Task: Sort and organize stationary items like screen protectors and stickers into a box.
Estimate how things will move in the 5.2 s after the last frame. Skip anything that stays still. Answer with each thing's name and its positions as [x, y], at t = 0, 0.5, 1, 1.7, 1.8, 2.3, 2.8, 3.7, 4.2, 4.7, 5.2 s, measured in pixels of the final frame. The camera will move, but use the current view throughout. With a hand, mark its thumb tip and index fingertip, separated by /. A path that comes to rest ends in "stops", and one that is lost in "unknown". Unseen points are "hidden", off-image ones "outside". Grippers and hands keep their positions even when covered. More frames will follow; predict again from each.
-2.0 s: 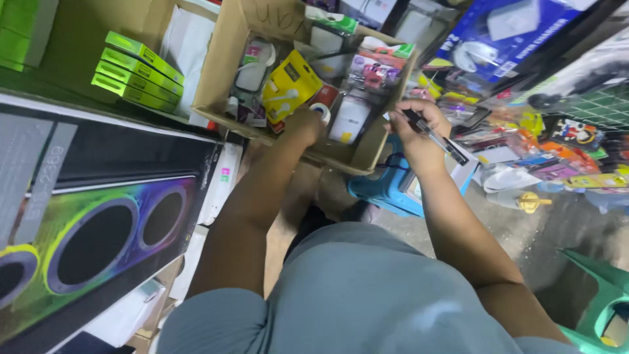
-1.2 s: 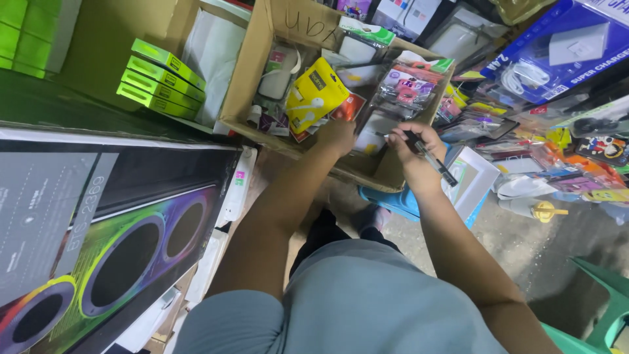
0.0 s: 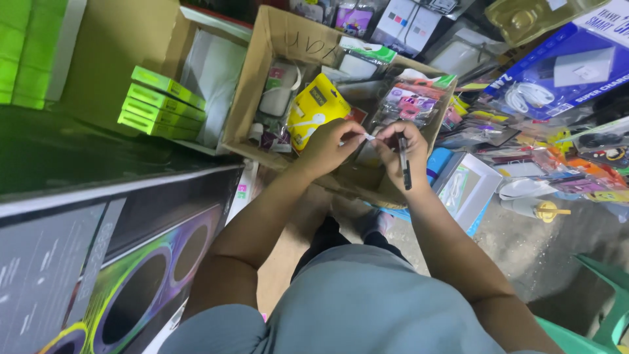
black pen: [404, 161] [436, 170] [454, 172] [549, 194] [566, 203] [608, 203] [597, 199] [569, 204] [552, 196] [535, 183] [525, 170]
gold foil pouch: hidden hidden [355, 60] [490, 141] [509, 139] [543, 144] [556, 144] [566, 146] [532, 143] [516, 37] [514, 15]
tiny white sticker: [370, 137] [403, 142] [439, 124] [495, 138] [504, 141] [563, 156] [547, 157] [532, 152] [524, 149] [509, 44] [507, 23]
left hand: [364, 140]/[362, 133] [336, 81]/[330, 65] [343, 60]/[339, 51] [459, 123]/[496, 108] [482, 146]/[500, 122] [527, 148]/[534, 141] [538, 151]/[543, 141] [546, 167]/[557, 153] [520, 154]/[528, 137] [515, 36]/[509, 2] [508, 14]/outside
right hand: [373, 142]/[385, 134] [408, 149]/[419, 140] [434, 147]/[450, 130] [506, 162]/[584, 129] [531, 167]/[617, 134] [561, 166]/[601, 152] [550, 163]/[592, 158] [541, 160]/[581, 158] [546, 148]/[574, 149] [518, 142]/[542, 135] [512, 132]/[532, 122]

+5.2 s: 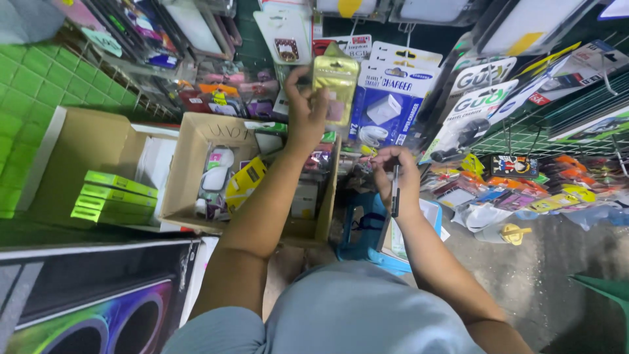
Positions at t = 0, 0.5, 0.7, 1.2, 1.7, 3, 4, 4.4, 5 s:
black pen: [395, 190] [386, 190] [386, 192] [387, 192] [388, 192] [388, 193] [348, 209] [312, 194] hidden
gold foil pouch: [334, 89] [338, 97] [338, 98] [343, 88] [344, 84] [348, 71] hidden hidden hidden
yellow earphone packet: [246, 182] [246, 182] [246, 182] [246, 182] [246, 182] [246, 182] [246, 182] [253, 183] [259, 177]
left hand: [326, 90]/[308, 70] [327, 91]/[330, 69] [329, 91]/[333, 70] [333, 89]/[336, 63] [336, 92]/[341, 66] [340, 86]/[344, 56] [271, 168]/[269, 159] [259, 210]/[257, 201] [280, 206]/[278, 196]
right hand: [374, 164]/[382, 153] [368, 164]/[372, 156] [368, 166]/[372, 157] [370, 167]/[375, 158] [371, 166]/[376, 157] [371, 168]/[376, 159] [334, 199]/[332, 183] [309, 201]/[308, 191] [291, 217]/[288, 195]

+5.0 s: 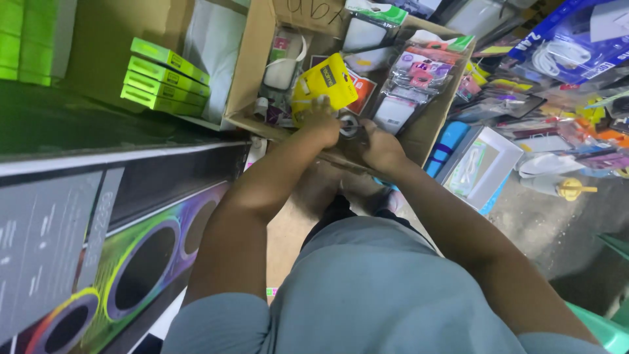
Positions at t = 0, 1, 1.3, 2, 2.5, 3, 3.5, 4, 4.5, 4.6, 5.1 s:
yellow earphone packet: [324, 88] [314, 68] stops
red and white card packets: [357, 93] [328, 100] [335, 93] [329, 97] stops
long white backing paper strip: [300, 47] [300, 47] [300, 47] [300, 43] [337, 64] [345, 64] [393, 52] [377, 66] [349, 56] stops
left hand: [340, 127]/[338, 115] [309, 102]/[315, 88] [309, 100]/[313, 88] [298, 80]/[297, 60] [333, 64]/[340, 47] [308, 38]/[304, 21] [291, 46]/[288, 44] [297, 104]/[302, 98] [287, 126]/[284, 118] [286, 123]/[283, 117] [270, 100]/[268, 95]
right hand: [362, 147]/[362, 119] [336, 107]/[342, 78] [348, 136]/[343, 125] [350, 139]/[351, 139] [335, 116]/[347, 82] [384, 97]/[380, 98] [538, 88]/[529, 94] [380, 102]/[385, 73] [357, 133]/[352, 110] [361, 133]/[356, 112] [367, 136]/[361, 117]

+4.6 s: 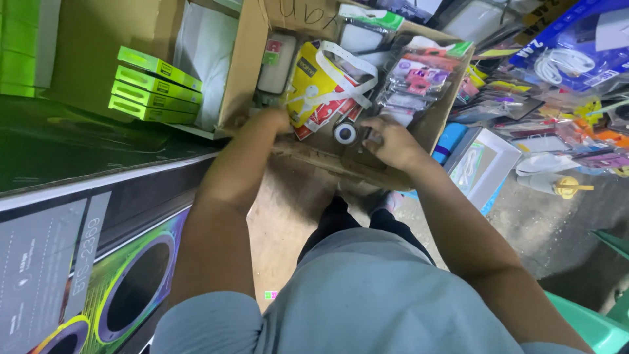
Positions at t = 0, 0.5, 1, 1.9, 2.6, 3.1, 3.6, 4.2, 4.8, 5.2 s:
white price sticker strip: hidden hidden [261, 96] [263, 95] [360, 84] [447, 126] [553, 136] [599, 91] outside outside
left hand: [288, 131]/[284, 124] [270, 107]/[268, 102] [274, 118]/[274, 111] [276, 108]/[278, 102] [352, 100]/[351, 58] [413, 127]/[424, 123] [549, 123]/[558, 89] [626, 76]/outside [623, 46]/outside [590, 99]/outside
right hand: [366, 145]/[361, 124] [373, 147]/[366, 128] [373, 146]/[367, 127] [379, 148]/[373, 130] [390, 124]/[377, 114] [431, 137]/[430, 127] [493, 152]/[496, 142] [512, 160]/[510, 150] [533, 146]/[575, 101] outside

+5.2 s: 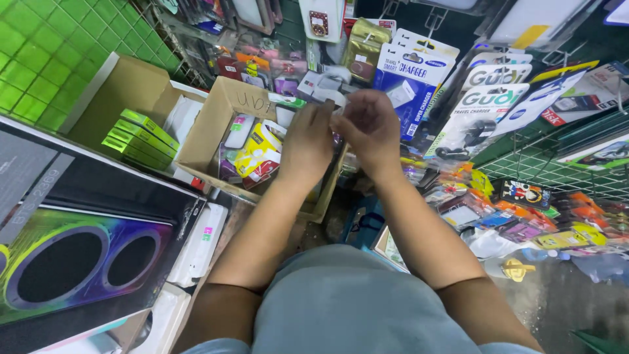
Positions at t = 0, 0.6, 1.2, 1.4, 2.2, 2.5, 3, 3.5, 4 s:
white price sticker strip: [332, 100] [344, 110] [354, 131] [353, 134] [359, 110] [361, 109] [361, 116] [359, 109] [350, 108]
left hand: [326, 128]/[332, 96] [336, 151]/[341, 117] [355, 150]/[353, 108] [352, 139]/[356, 119] [359, 140]/[368, 97] [360, 140]/[370, 97] [363, 140]/[368, 95] [352, 133]/[363, 100] [350, 133]/[355, 94]
right hand: [336, 121]/[350, 101] [347, 122]/[359, 96] [358, 117]/[375, 81] [367, 111]/[389, 76] [367, 130]/[374, 120] [368, 128]/[375, 121] [371, 132]/[374, 125] [361, 139]/[367, 131] [353, 149]/[357, 141]

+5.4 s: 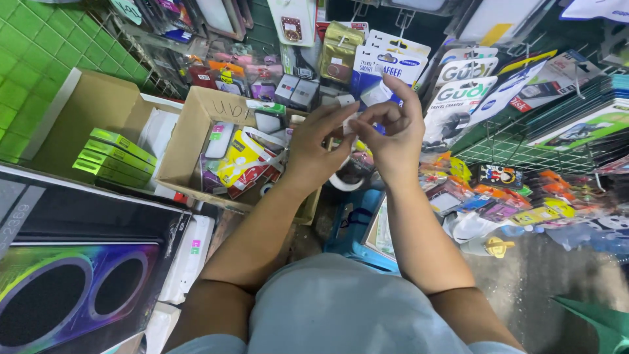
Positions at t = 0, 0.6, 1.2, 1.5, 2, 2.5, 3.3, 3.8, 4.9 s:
white price sticker strip: [349, 126] [347, 112] [345, 118] [344, 117] [345, 118] [351, 115] [352, 127] [349, 129] [351, 144]
left hand: [354, 137]/[356, 104] [352, 134]/[356, 105] [348, 130]/[346, 95] [346, 130]/[345, 94] [348, 132]/[347, 91] [353, 140]/[359, 99] [356, 145]/[356, 103] [353, 140]/[345, 96] [350, 136]/[350, 107]
right hand: [352, 125]/[386, 77] [355, 127]/[382, 91] [361, 130]/[414, 78] [360, 131]/[412, 80] [356, 130]/[395, 81] [350, 129]/[385, 91] [368, 121]/[402, 100] [360, 128]/[384, 100] [365, 131]/[392, 92]

